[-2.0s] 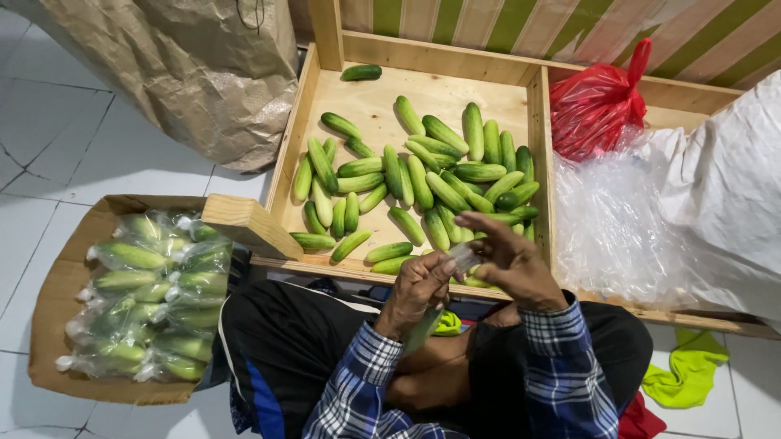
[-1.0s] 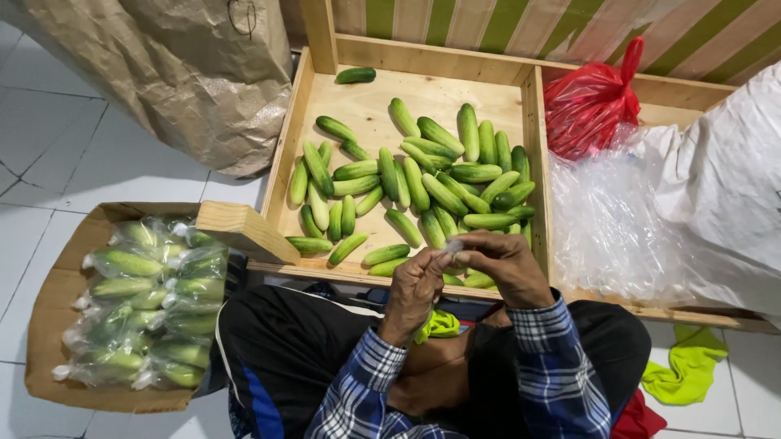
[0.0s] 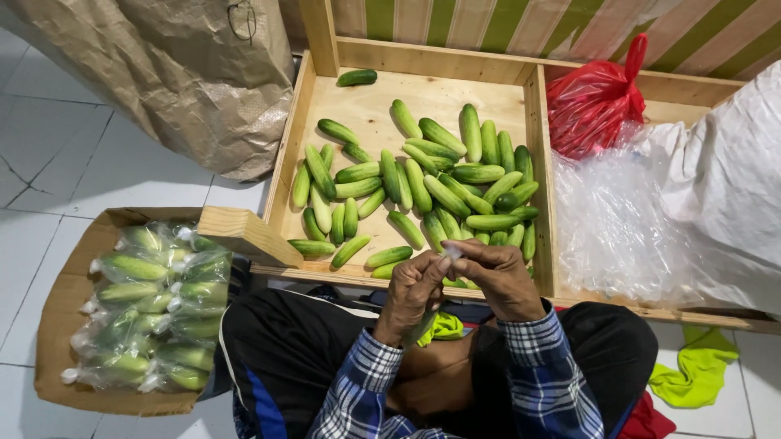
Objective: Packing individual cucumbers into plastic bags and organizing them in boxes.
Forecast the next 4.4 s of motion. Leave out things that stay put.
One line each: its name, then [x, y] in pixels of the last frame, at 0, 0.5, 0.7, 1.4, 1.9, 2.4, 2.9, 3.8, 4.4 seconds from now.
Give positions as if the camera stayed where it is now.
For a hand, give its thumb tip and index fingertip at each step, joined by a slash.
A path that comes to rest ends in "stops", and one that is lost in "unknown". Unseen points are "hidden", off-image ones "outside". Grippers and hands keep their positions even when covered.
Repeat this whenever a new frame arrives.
cucumber in a clear plastic bag: [425, 321] [425, 323] [427, 301] [414, 268] [404, 269] [406, 274] [429, 274] [403, 276] [409, 278]
left hand: [447, 258]/[452, 275] [448, 258]/[453, 276] [450, 250]/[459, 268] [403, 287]/[427, 297] [402, 294]/[416, 285] [414, 281]/[416, 299] [415, 280]/[419, 271] [400, 270]/[399, 269] [400, 273]/[407, 268]
right hand: [455, 265]/[451, 242] [455, 260]/[452, 253] [457, 250]/[457, 242] [429, 303]/[425, 295] [433, 329]/[430, 323] [432, 321]/[426, 317] [437, 281]/[430, 275] [415, 269]/[408, 263] [407, 265]/[404, 263]

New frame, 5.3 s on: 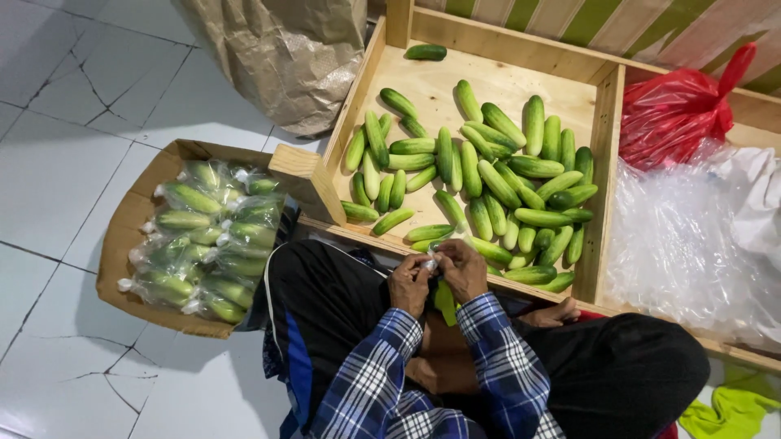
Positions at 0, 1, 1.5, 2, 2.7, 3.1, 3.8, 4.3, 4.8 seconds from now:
right hand: [434, 256]/[436, 247] [429, 266]/[426, 259] [434, 266]/[432, 261] [426, 273]/[429, 261] [432, 265]/[428, 256] [430, 260]/[429, 250] [427, 260]/[427, 252] [428, 258]/[443, 253] [442, 246]/[457, 232]

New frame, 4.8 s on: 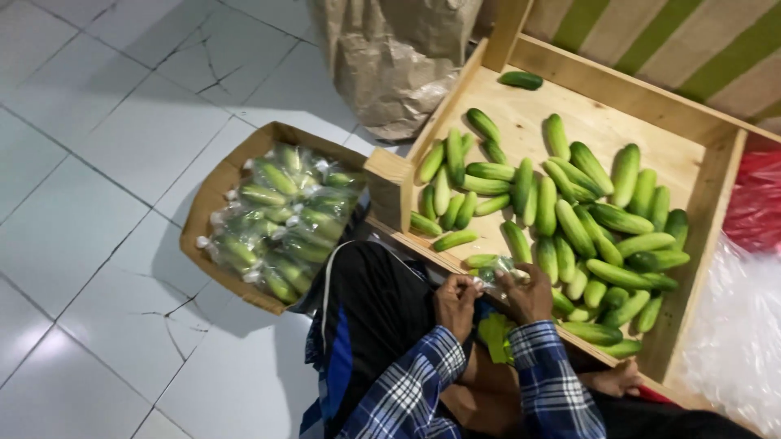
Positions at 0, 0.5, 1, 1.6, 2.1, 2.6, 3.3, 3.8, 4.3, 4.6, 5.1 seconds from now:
cucumber in a clear plastic bag: [500, 274] [508, 279] [492, 281] [275, 259] [238, 257] [240, 258] [238, 260] [244, 264] stops
left hand: [478, 284]/[473, 285] [481, 281]/[478, 283] [456, 279]/[449, 281] [236, 237]/[228, 237] [207, 246]/[195, 240] [221, 250]/[209, 242] [217, 258]/[208, 234] [264, 251]/[267, 245] [444, 257]/[451, 252] [504, 247]/[516, 241] [504, 262]/[530, 239]
right hand: [498, 276]/[516, 266] [517, 272]/[522, 279] [515, 266]/[522, 272] [301, 253]/[304, 253] [266, 279]/[255, 267] [262, 289]/[248, 280] [261, 278]/[258, 272] [294, 268]/[281, 261] [476, 263]/[469, 255] [529, 267]/[535, 252] [521, 263]/[529, 243]

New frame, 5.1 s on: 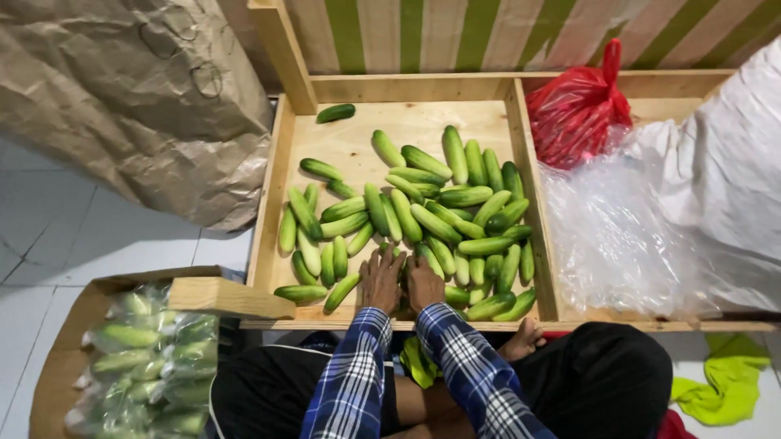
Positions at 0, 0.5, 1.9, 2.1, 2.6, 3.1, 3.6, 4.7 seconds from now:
neon yellow wiping cloth: [419, 361] [419, 361] [452, 425] outside outside [421, 437] [437, 394] [459, 375]
light green cucumber: [427, 259] [415, 267] [387, 357] [414, 370] [413, 383] [416, 385] [424, 406] [440, 397]
left hand: [394, 287]/[403, 254] [410, 281]/[416, 258] [368, 343]/[375, 323] [402, 361]/[409, 336] [394, 371]/[411, 342] [402, 376]/[418, 346] [414, 383]/[412, 354] [428, 365]/[427, 347]
right hand: [409, 279]/[406, 257] [419, 277]/[418, 259] [459, 431]/[462, 404] outside/[433, 421] outside outside/[427, 419] [451, 410]/[449, 386] [473, 381]/[467, 356]

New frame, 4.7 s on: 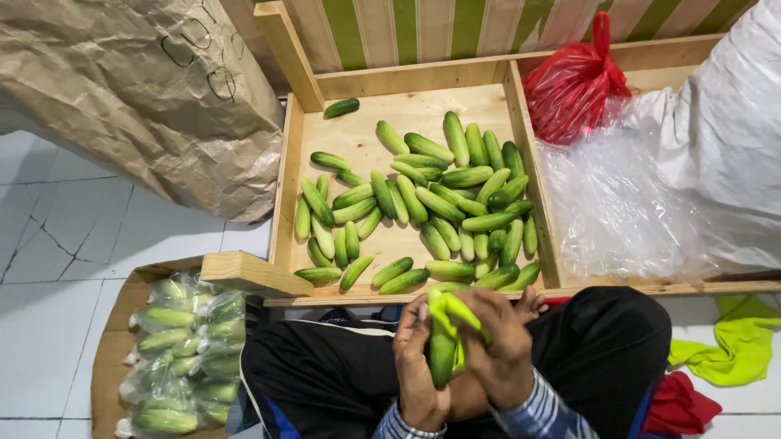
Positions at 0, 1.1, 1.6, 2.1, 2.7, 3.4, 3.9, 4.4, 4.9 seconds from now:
neon yellow wiping cloth: [454, 317] [460, 316] [433, 307] [426, 327] stops
light green cucumber: [441, 343] [440, 326] [412, 321] [480, 262] [545, 217] [534, 207] [515, 202] [472, 238] [425, 267]
small clear plastic bag: hidden hidden hidden hidden hidden [560, 225] [548, 215] [519, 231] [454, 227]
left hand: [427, 312]/[427, 299] [430, 296]/[438, 283] [397, 294]/[412, 294] [469, 233]/[477, 235] [573, 198]/[554, 204] [560, 195]/[547, 196] [541, 193]/[530, 193] [497, 226]/[489, 222] [430, 240]/[436, 232]
right hand: [465, 319]/[458, 296] [468, 317]/[462, 297] [441, 330]/[432, 295] [528, 243]/[530, 230] [574, 219]/[586, 208] [564, 210]/[571, 201] [554, 200]/[559, 198] [530, 225]/[528, 223] [479, 259]/[482, 253]

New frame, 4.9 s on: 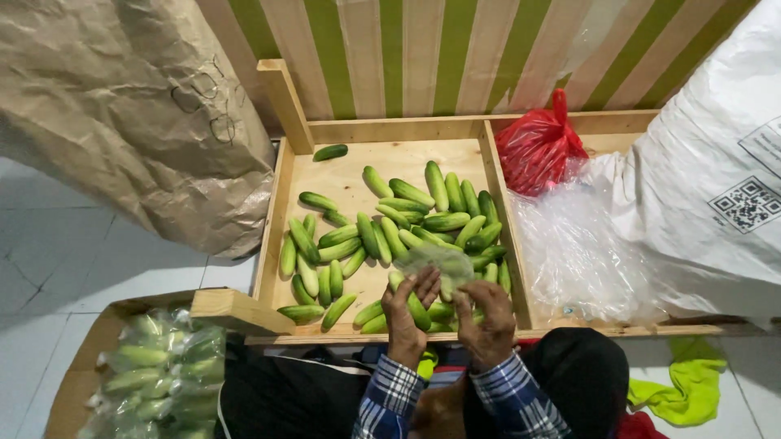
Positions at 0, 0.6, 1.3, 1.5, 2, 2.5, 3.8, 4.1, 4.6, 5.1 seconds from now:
light green cucumber: [410, 301] [404, 319] [459, 326] [483, 308] [445, 311] [459, 303] [426, 312] [423, 310] [427, 314] [413, 327]
small clear plastic bag: [437, 265] [427, 283] [410, 279] [407, 296] [393, 306] [408, 318] [422, 306] [421, 305] [427, 310] [417, 320]
left hand: [415, 276]/[420, 268] [417, 301]/[420, 286] [406, 306]/[390, 286] [400, 309]/[396, 300] [416, 320]/[402, 313] [407, 338]/[406, 318] [413, 294]/[433, 304] [410, 287]/[428, 294] [418, 295]/[428, 288] [413, 323]/[422, 292]
right hand: [460, 294]/[463, 289] [416, 337]/[414, 313] [475, 340]/[457, 321] [460, 318]/[467, 309] [422, 330]/[427, 313] [439, 313]/[444, 304] [433, 321]/[427, 297] [438, 327]/[432, 314] [440, 303]/[432, 294] [443, 325]/[447, 321]

